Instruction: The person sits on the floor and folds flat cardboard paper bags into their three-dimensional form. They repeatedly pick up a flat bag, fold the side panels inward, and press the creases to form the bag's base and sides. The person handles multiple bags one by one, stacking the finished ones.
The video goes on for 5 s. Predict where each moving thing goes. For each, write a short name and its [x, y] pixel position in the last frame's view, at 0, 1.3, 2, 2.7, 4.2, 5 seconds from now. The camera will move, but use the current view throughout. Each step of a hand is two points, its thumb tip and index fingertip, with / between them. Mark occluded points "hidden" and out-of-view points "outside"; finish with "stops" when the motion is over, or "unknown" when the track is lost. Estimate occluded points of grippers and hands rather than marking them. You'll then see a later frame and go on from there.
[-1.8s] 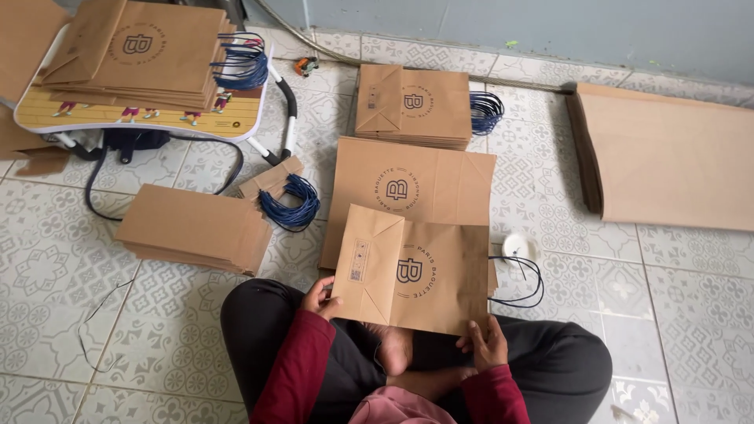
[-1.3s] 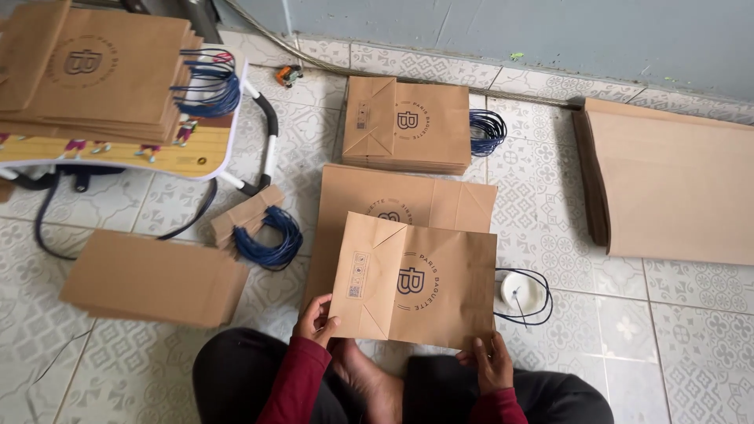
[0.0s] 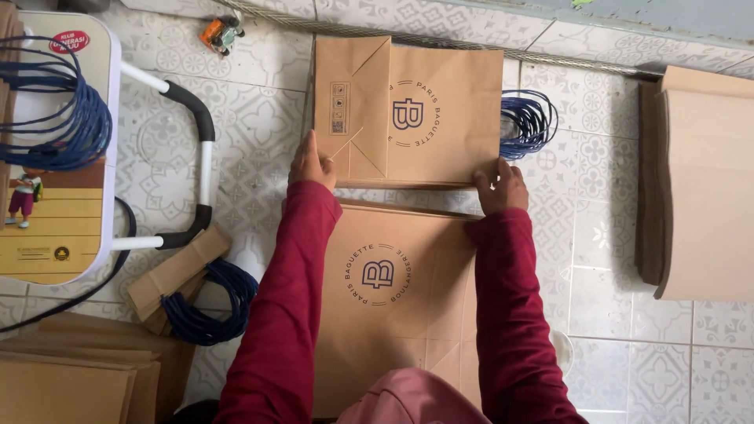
brown paper bag with blue handles: [406, 113] [406, 244] stops
flat brown printed paper bag: [395, 289] [409, 271] [406, 280] [408, 280] [406, 308] [421, 292]
left hand: [324, 160]/[311, 133] [313, 328]/[290, 302] [311, 334]/[294, 313] [310, 332]/[290, 300] [288, 310]/[286, 303] [281, 301]/[267, 300]
right hand: [478, 175]/[501, 160] [478, 354]/[492, 341] [495, 353]/[509, 339] [498, 325]/[515, 315] [530, 329]/[539, 312] [579, 354]/[580, 357]

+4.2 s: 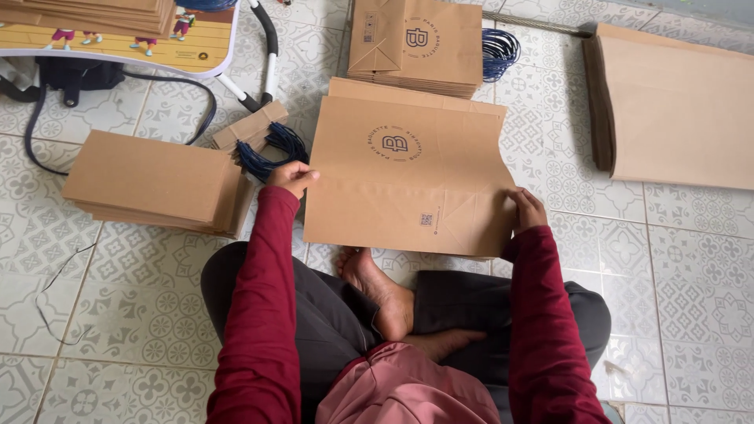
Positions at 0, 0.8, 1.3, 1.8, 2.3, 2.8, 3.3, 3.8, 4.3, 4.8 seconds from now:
flat brown printed paper bag: [409, 174] [422, 109] [423, 138] [428, 148] [421, 155] [420, 155] [423, 151] [420, 153] [417, 141] [420, 134]
left hand: [315, 172]/[313, 169] [318, 130]/[305, 137] [333, 178]/[321, 179] [334, 185]/[327, 189] [331, 199]/[321, 198] [332, 205]/[319, 193] [330, 199]/[320, 192] [326, 197]/[316, 193] [329, 189]/[321, 186] [335, 184]/[323, 180]
right hand: [507, 188]/[515, 184] [536, 146]/[538, 156] [502, 191]/[506, 200] [422, 204]/[417, 179] [393, 217]/[382, 198] [393, 215]/[384, 196] [394, 218]/[391, 189] [397, 217]/[396, 188] [421, 202]/[412, 183] [424, 192]/[421, 173]

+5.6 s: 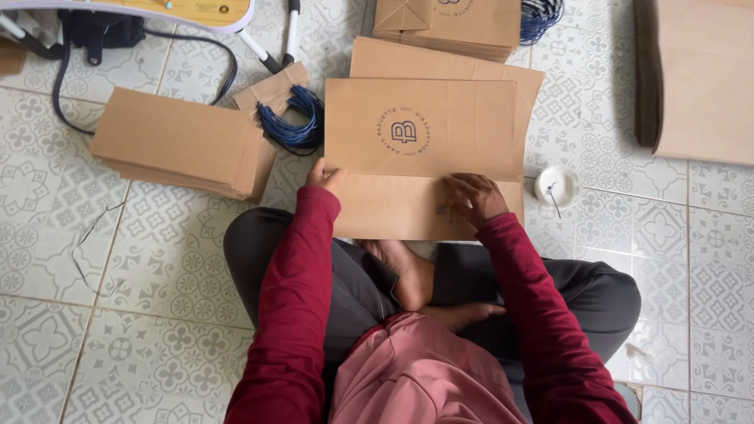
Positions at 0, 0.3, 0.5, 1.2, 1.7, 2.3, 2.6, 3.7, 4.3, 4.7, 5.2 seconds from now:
flat brown printed paper bag: [424, 157] [425, 158] [426, 158] [425, 159] [430, 160] [438, 154] [444, 142] [444, 135] [426, 161] stops
left hand: [351, 167]/[327, 156] [348, 172]/[341, 162] [348, 169]/[342, 162] [362, 169]/[337, 156] [349, 164]/[338, 155] [346, 160]/[333, 145] [346, 160]/[332, 145] [347, 156]/[332, 141] [342, 170]/[325, 158] [339, 171]/[328, 162] [342, 162]/[333, 153]
right hand: [450, 200]/[446, 178] [470, 194]/[477, 179] [483, 198]/[500, 183] [513, 191]/[536, 175] [531, 186]/[542, 175] [545, 185]/[557, 176] [556, 185]/[571, 175] [554, 179]/[568, 177] [511, 189]/[523, 188] [507, 196]/[517, 190] [514, 187]/[518, 193]

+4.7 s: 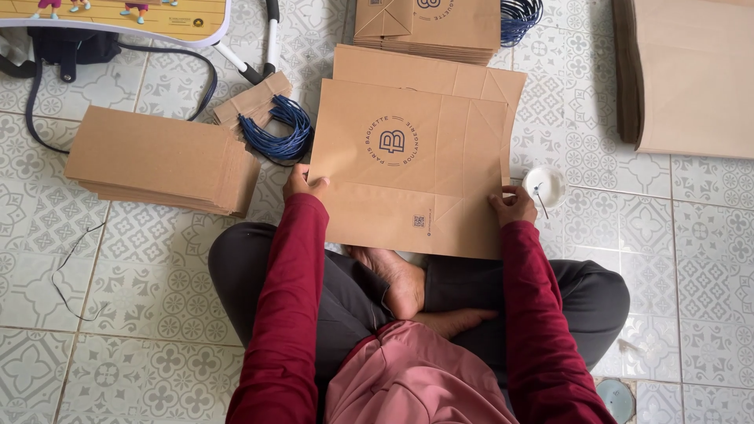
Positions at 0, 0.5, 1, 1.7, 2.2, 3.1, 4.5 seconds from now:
flat brown printed paper bag: [411, 166] [414, 165] [420, 143] [411, 168] [409, 172] [420, 135] [427, 122]
stack of flat brown paper bags: [429, 72] [429, 72] [429, 72] [429, 72] [429, 72] [429, 72] [434, 198]
flat brown printed paper bag: [429, 72] [429, 72] [429, 72] [429, 72] [429, 72] [429, 72] [438, 192]
left hand: [324, 178]/[311, 169] [325, 169]/[315, 161] [321, 162]/[309, 151] [319, 186]/[308, 179] [315, 185]/[307, 181] [317, 162]/[312, 155] [318, 155]/[314, 148]
right hand: [493, 196]/[502, 190] [499, 188]/[504, 193] [528, 177]/[533, 182] [499, 192]/[508, 190] [490, 202]/[506, 183] [422, 235]/[422, 197] [446, 203]/[459, 206]

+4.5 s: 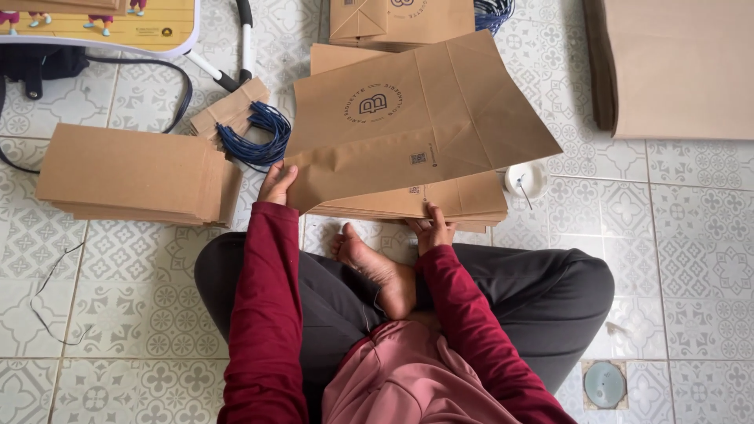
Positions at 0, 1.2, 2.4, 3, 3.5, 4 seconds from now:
flat brown printed paper bag: [406, 124] [431, 92] [396, 154] hidden hidden hidden
stack of flat brown paper bags: [418, 198] [442, 194] hidden [397, 133] stops
flat brown printed paper bag: [418, 194] hidden hidden [411, 133] [397, 142] [396, 147]
left hand: [299, 162]/[294, 156] [274, 138]/[269, 124] [311, 175]/[300, 166] [314, 151]/[308, 155] [323, 170]/[301, 152] [324, 190]/[304, 174]
right hand: [430, 203]/[444, 205] [467, 185]/[483, 183] unknown

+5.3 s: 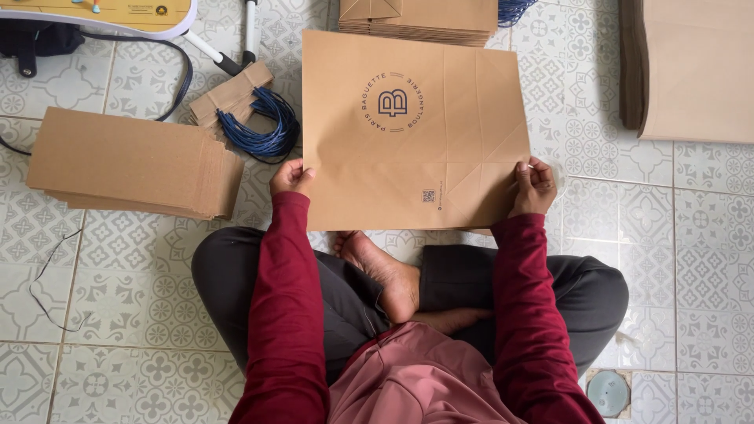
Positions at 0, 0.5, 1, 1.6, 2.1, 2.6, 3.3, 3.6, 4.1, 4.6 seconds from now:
flat brown printed paper bag: [412, 133] [425, 119] [425, 140] [460, 55] [425, 102] [421, 120] [415, 135] stops
left hand: [313, 169]/[305, 158] [309, 157]/[296, 140] [321, 152]/[316, 145] [317, 96]/[287, 108] [330, 160]/[318, 158] [329, 178]/[314, 173] [377, 195]/[372, 167] [358, 196]/[347, 167] [314, 194]/[306, 178] [314, 192]/[309, 187]
right hand: [524, 162]/[531, 160] [546, 159]/[549, 158] [551, 139]/[551, 150] [611, 89]/[624, 104] [506, 160]/[533, 155] [394, 186]/[387, 161] [381, 196]/[380, 168] [426, 198]/[430, 171] [474, 198]/[484, 174] [340, 203]/[349, 166]

